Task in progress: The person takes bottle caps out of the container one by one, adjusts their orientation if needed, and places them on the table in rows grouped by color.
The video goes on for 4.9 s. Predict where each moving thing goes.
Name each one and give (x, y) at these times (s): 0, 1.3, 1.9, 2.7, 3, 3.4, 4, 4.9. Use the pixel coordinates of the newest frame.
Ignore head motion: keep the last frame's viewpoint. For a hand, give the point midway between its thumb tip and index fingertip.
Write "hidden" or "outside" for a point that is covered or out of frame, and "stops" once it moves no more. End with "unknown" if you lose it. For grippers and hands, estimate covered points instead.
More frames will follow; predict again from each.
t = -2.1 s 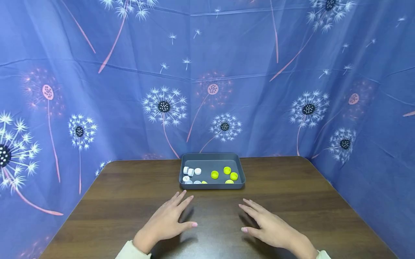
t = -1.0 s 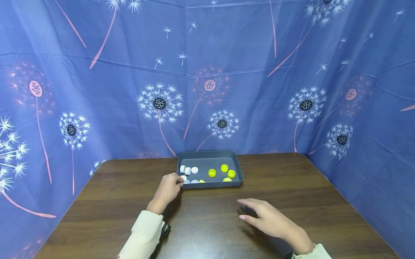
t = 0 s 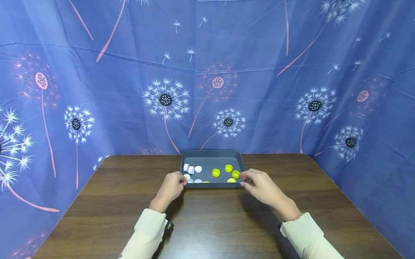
yellow bottle cap: (236, 174) (236, 174) (236, 174) (241, 176) (238, 188) (242, 197) (245, 201) (244, 201)
right hand: (244, 183) (238, 176) (238, 176) (240, 178) (241, 191) (247, 202) (251, 205) (250, 204)

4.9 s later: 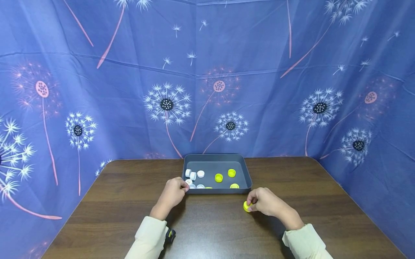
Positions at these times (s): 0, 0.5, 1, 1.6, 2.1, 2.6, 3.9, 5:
yellow bottle cap: (231, 173) (231, 173) (231, 173) (231, 173) (231, 173) (231, 175) (231, 175) (240, 183)
right hand: (253, 211) (254, 212) (248, 197) (238, 183) (235, 171) (232, 175) (234, 178) (241, 184)

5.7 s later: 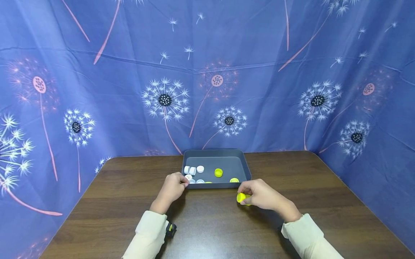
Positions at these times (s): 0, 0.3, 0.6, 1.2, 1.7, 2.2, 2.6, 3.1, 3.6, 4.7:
yellow bottle cap with printed label: (234, 181) (234, 181) (234, 181) (234, 181) (234, 181) (234, 181) (234, 181) (234, 181) (234, 180) (237, 172)
right hand: (244, 202) (241, 202) (244, 203) (246, 200) (250, 180) (245, 176) (241, 181) (238, 182) (238, 183) (240, 176)

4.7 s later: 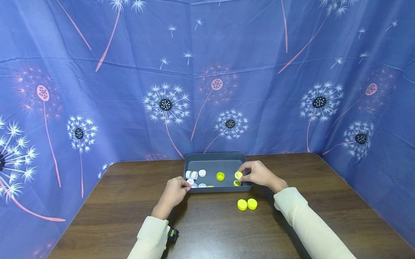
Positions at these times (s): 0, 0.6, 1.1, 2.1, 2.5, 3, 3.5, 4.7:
yellow bottle cap with printed label: (239, 175) (248, 178) (252, 187) (257, 208) (256, 214) (257, 217) stops
right hand: (242, 179) (253, 182) (257, 192) (261, 214) (262, 220) (264, 222) (264, 223) (262, 214)

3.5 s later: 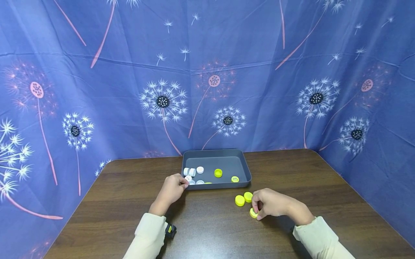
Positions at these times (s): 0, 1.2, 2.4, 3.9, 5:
right hand: (262, 218) (260, 210) (239, 176) (238, 182) (240, 175)

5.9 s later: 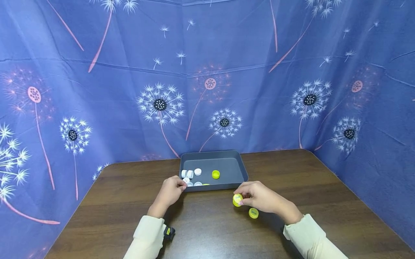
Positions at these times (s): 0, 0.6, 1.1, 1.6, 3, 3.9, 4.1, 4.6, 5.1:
yellow bottle cap with printed label: (237, 199) (242, 211) stops
right hand: (241, 203) (247, 217) (247, 218) (245, 216) (230, 185) (219, 175) stops

